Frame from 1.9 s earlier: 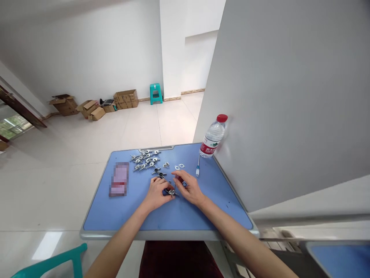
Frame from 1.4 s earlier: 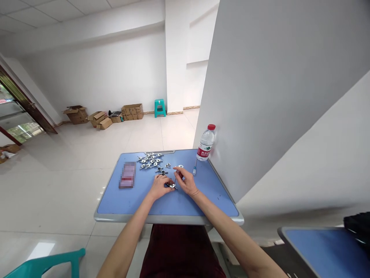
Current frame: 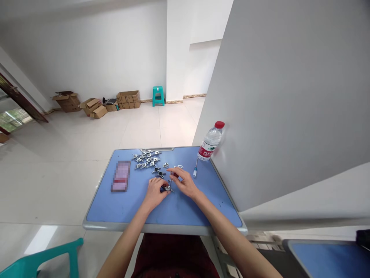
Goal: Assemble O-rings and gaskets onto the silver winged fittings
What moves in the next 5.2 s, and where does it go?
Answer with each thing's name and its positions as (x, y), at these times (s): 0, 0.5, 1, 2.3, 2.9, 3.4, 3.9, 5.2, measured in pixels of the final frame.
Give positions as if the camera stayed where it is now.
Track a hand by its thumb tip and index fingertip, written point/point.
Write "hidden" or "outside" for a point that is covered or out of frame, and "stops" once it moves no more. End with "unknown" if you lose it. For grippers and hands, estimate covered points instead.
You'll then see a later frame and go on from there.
right hand: (172, 175)/(166, 171) (173, 178)/(164, 175) (173, 175)/(167, 170) (174, 177)/(166, 173) (171, 179)/(167, 176) (170, 177)/(169, 175) (172, 176)/(166, 175) (170, 179)/(163, 178)

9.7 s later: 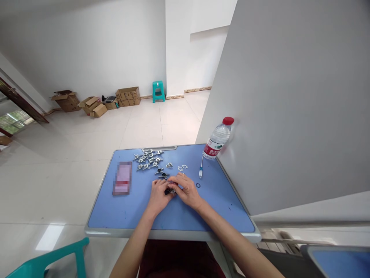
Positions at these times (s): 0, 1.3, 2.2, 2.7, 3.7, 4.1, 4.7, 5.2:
right hand: (171, 183)/(166, 183) (179, 179)/(175, 177) (175, 180)/(173, 181) (175, 180)/(173, 181) (174, 182)/(171, 180) (171, 186)/(165, 183) (169, 184)/(166, 185) (174, 182)/(172, 181)

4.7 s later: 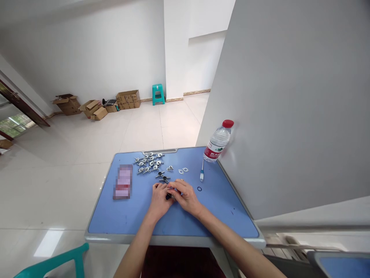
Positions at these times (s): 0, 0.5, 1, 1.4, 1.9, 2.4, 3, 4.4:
silver winged fitting: (172, 196) (173, 196) (147, 174) (148, 173) (148, 170) hidden hidden hidden
silver winged fitting: (164, 178) (164, 178) (164, 178) (164, 178) (164, 178) (165, 178) (165, 189) (175, 195)
small red-handled screwdriver: hidden hidden (183, 181) (184, 180) (186, 178) (191, 176) (193, 176) (197, 174)
small dark blue-handled screwdriver: (168, 196) (168, 196) (145, 178) (145, 176) (146, 178) (153, 183) (161, 190) (168, 196)
left hand: (172, 195)/(175, 194) (173, 197)/(176, 196) (149, 177)/(150, 176) (148, 175)/(149, 173) (147, 176)/(151, 171) (163, 183)/(167, 174) (165, 190)/(166, 188) (172, 198)/(176, 195)
right hand: (170, 188)/(167, 189) (175, 186)/(173, 185) (186, 174)/(184, 171) (186, 172)/(185, 170) (190, 170)/(188, 168) (195, 169)/(193, 167) (198, 167)/(196, 166) (201, 165)/(200, 164)

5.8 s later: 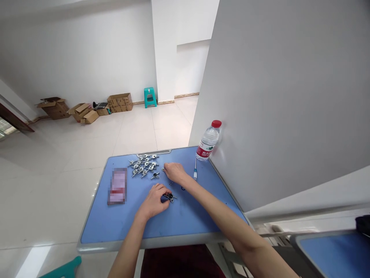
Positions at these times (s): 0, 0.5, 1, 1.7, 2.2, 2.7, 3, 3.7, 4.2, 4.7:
black rubber O-ring: (183, 188) (183, 188) (183, 188) (183, 188) (181, 185) (172, 192) (172, 194) hidden hidden hidden
small silver valve insert: (164, 170) (171, 192) (170, 196) hidden hidden hidden hidden hidden hidden hidden
right hand: (163, 170)/(165, 171) (177, 187)/(171, 192) (177, 190)/(169, 191) (186, 188)/(185, 187) (188, 189)/(186, 193) (178, 189)/(174, 192) (177, 191)/(174, 195) (178, 183)/(173, 182) (183, 175)/(182, 180) (178, 194)/(171, 194)

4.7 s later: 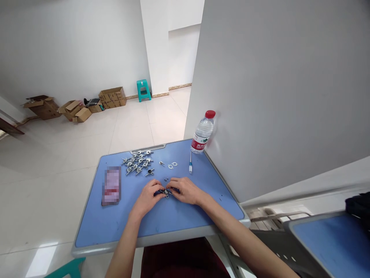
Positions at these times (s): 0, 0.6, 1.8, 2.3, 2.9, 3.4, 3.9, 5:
small dark blue-handled screwdriver: (158, 192) (157, 191) (155, 190) (149, 186) (149, 186) (153, 187) (158, 185) (159, 191)
white oval gasket: (171, 166) (171, 166) (171, 166) (171, 166) (172, 168) (162, 182) (164, 180) (165, 188)
left hand: (165, 193)/(167, 193) (162, 191)/(166, 193) (160, 188)/(164, 190) (153, 183)/(158, 184) (153, 183)/(157, 184) (156, 183)/(161, 178) (157, 183)/(161, 185) (165, 197)/(166, 185)
right hand: (173, 189)/(166, 190) (175, 191)/(167, 193) (177, 184)/(169, 185) (174, 167)/(171, 165) (172, 168)/(171, 167) (163, 180)/(159, 176) (165, 181)/(163, 180) (171, 185)/(168, 188)

